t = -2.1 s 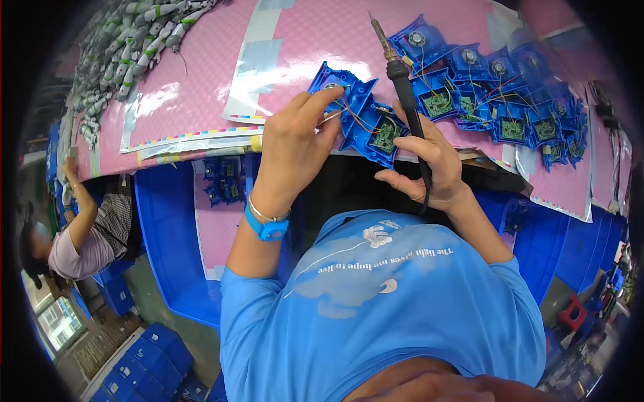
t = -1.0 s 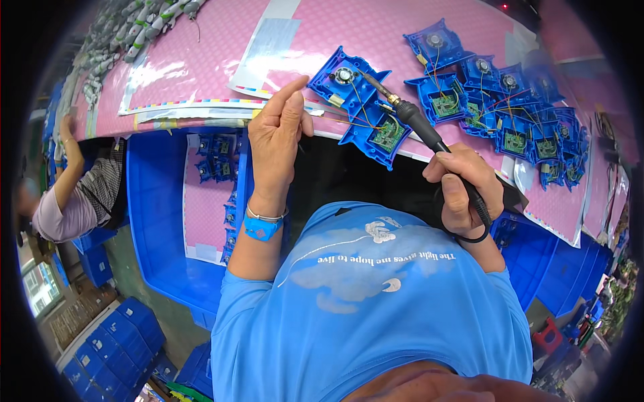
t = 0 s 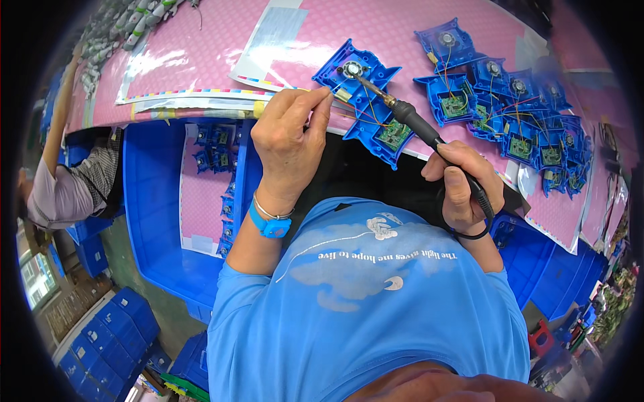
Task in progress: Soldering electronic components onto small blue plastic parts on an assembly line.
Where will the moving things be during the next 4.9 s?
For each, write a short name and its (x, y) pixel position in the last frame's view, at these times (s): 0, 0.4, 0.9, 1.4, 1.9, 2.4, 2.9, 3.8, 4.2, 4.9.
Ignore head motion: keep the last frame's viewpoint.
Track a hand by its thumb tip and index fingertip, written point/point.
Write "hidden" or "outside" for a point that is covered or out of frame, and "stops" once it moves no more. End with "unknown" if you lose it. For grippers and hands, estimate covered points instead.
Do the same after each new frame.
black soldering iron: (417, 123) (412, 123) (409, 119) (418, 119) (400, 112) (399, 111) (399, 111) (400, 111) (399, 111) (440, 98)
thin solder wire: (337, 88) (336, 88) (338, 87) (328, 83) (323, 87) (326, 86) (296, 113) hidden hidden (332, 119)
left hand: (328, 101)/(324, 95) (327, 100)/(325, 93) (330, 98)/(328, 91) (313, 101)/(316, 87) (314, 99)/(313, 88) (318, 97)/(316, 89) (305, 99)/(306, 84) (329, 103)/(333, 94) stops
right hand: (448, 172)/(441, 145) (443, 169)/(434, 141) (440, 164)/(432, 138) (453, 165)/(446, 143) (435, 147)/(424, 124) (434, 146)/(423, 123) (435, 148)/(423, 124) (438, 147)/(427, 124) (435, 146)/(425, 124) (496, 204)/(475, 121)

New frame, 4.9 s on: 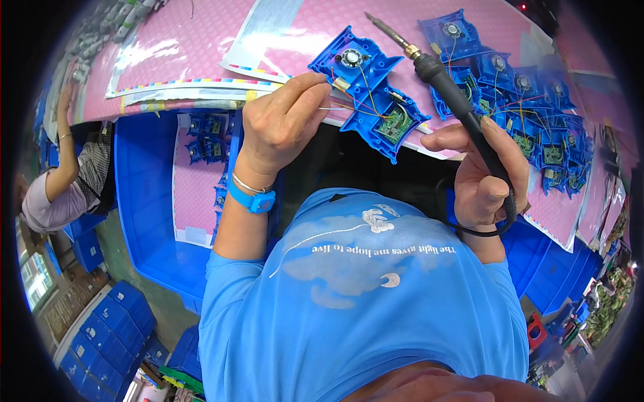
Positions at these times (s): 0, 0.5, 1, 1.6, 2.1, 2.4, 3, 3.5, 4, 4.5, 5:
black soldering iron: (449, 92) (458, 116) (440, 117) (426, 108) (423, 106) (431, 107) (435, 109) (457, 106) (512, 118) (505, 101) (517, 102)
thin solder wire: (330, 109) (338, 130) (342, 124) (355, 108) (357, 107) (356, 106) (355, 103) (329, 139) hidden hidden hidden
blue plastic shell assembly with speaker and circuit board: (369, 92) (369, 92) (369, 92) (369, 92) (369, 92) (369, 92) (369, 92) (367, 94) (304, 55) (212, 29) (212, 29)
left hand: (323, 96)/(328, 86) (330, 116)/(341, 105) (337, 113)/(341, 103) (342, 96)/(348, 81) (345, 99)/(348, 81) (343, 99)/(347, 81) (342, 99)/(350, 81) (343, 135)/(347, 117) (259, 61)/(285, 46) (394, 87)/(424, 81) (418, 71)/(443, 70)
right hand: (502, 209)/(484, 119) (463, 157)/(474, 134) (457, 145)/(459, 118) (441, 128)/(440, 104) (437, 125)/(435, 101) (446, 134)/(447, 107) (451, 137)/(452, 110) (468, 140)/(468, 114) (515, 155)/(520, 130) (493, 126)/(497, 108) (502, 124)/(506, 107)

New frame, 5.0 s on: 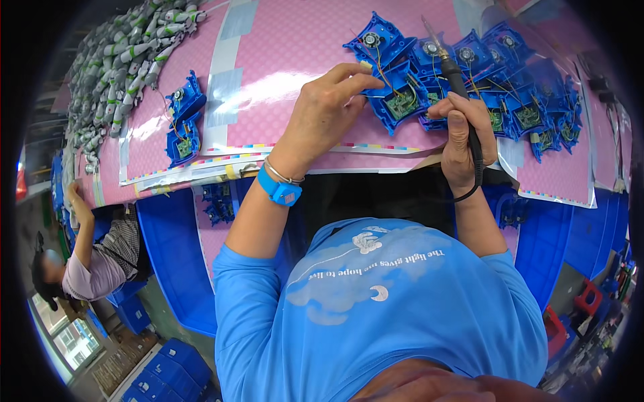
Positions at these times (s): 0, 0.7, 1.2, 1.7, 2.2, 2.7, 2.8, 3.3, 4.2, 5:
black soldering iron: (456, 82) (455, 86) (393, 104) (417, 100) (398, 99) (366, 129) (370, 125) (390, 118) (368, 147) (381, 146)
thin solder wire: hidden hidden (309, 150) hidden hidden hidden hidden (301, 131) (297, 130) (290, 131)
blue plastic shell assembly with speaker and circuit board: (386, 70) (372, 84) (344, 121) (359, 116) (342, 127) (332, 132) stops
left hand: (358, 97)/(377, 85) (349, 105)/(368, 91) (319, 156)/(317, 133) (342, 134)/(343, 122) (326, 147)/(328, 128) (271, 145)/(247, 119) (277, 138)/(253, 113) (300, 144)/(269, 122) (297, 140)/(268, 116) (290, 141)/(259, 118)
right hand: (449, 114)/(448, 93) (446, 117)/(448, 100) (382, 148)/(380, 125) (408, 133)/(403, 118) (389, 132)/(388, 117) (386, 164)/(372, 146) (388, 164)/(374, 142) (402, 164)/(393, 136) (395, 183)/(384, 159) (409, 186)/(396, 165)

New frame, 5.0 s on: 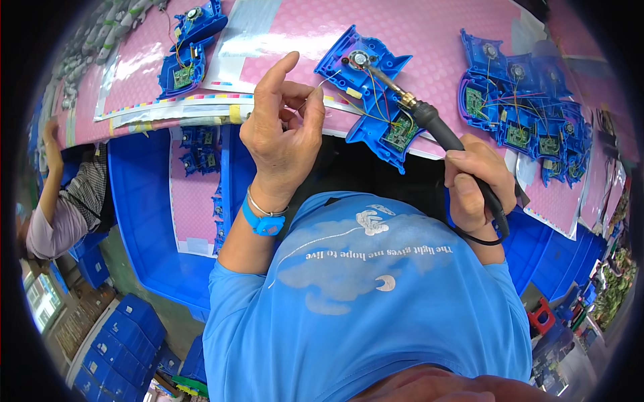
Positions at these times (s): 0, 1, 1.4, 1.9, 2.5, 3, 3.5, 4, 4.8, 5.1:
black soldering iron: (436, 127) (410, 112) (408, 114) (440, 109) (474, 116) (410, 109) (411, 108) (417, 109) (435, 111) (433, 115)
thin solder wire: (327, 79) (324, 83) (326, 80) (308, 90) hidden hidden (330, 117) (329, 114) (341, 118) (345, 119)
left hand: (319, 91)/(297, 54) (320, 91)/(300, 56) (321, 90)/(305, 50) (310, 78)/(307, 63) (352, 85)/(360, 77) (323, 103)/(335, 90) (326, 103)/(334, 91) (329, 103)/(336, 88) (338, 117)/(350, 104) (346, 118)/(359, 108)
right hand: (453, 176)/(447, 152) (435, 151)/(424, 125) (432, 152)/(422, 125) (461, 165)/(453, 132) (497, 174)/(491, 137) (437, 148)/(426, 123) (434, 145)/(424, 123) (443, 152)/(433, 124) (462, 154)/(452, 131) (460, 157)/(450, 134)

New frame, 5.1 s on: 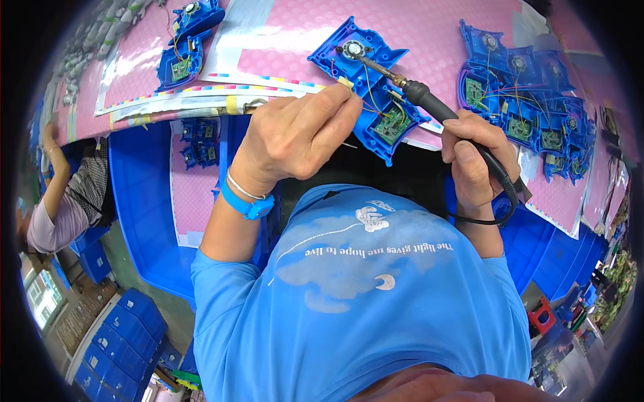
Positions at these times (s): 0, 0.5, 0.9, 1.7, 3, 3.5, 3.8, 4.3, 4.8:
black soldering iron: (430, 104) (421, 101) (430, 103) (437, 103) (534, 114) (505, 92) (467, 59) (471, 81) (415, 59)
thin solder wire: (342, 109) (349, 111) (347, 111) (330, 127) hidden hidden hidden hidden hidden
blue plastic shell assembly with speaker and circuit board: (481, 67) (481, 67) (481, 67) (481, 67) (474, 66) (433, 64) (378, 64) (382, 79) (391, 74)
left hand: (343, 108)/(355, 97) (339, 91)/(347, 78) (339, 92)/(345, 78) (337, 107)/(337, 94) (440, 48)/(461, 46) (380, 72)/(397, 67) (318, 90)/(333, 77) (348, 85)/(358, 59) (352, 104)/(364, 49)
right hand: (458, 146)/(447, 123) (447, 143)/(437, 115) (458, 149)/(448, 123) (462, 149)/(455, 124) (493, 134)/(519, 122) (454, 117)/(494, 98) (433, 103)/(452, 67) (436, 113)/(454, 94) (388, 143)/(410, 112)

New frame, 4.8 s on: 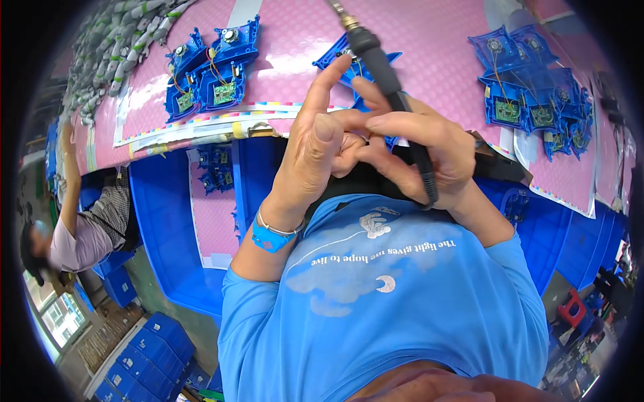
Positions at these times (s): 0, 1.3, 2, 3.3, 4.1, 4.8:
black soldering iron: (378, 66) (417, 101) (415, 98) (398, 94) stops
thin solder wire: hidden (333, 74) (333, 73) hidden (340, 117) (339, 116)
left hand: (318, 116)/(342, 66) (326, 85)/(319, 84) (325, 84)/(319, 84) (303, 99)/(299, 89) (332, 94)/(334, 82) (328, 96)/(332, 85)
right hand: (371, 146)/(380, 114) (444, 137)/(431, 117) (440, 139)/(428, 118) (423, 126)/(411, 108) (428, 124)/(415, 108) unknown

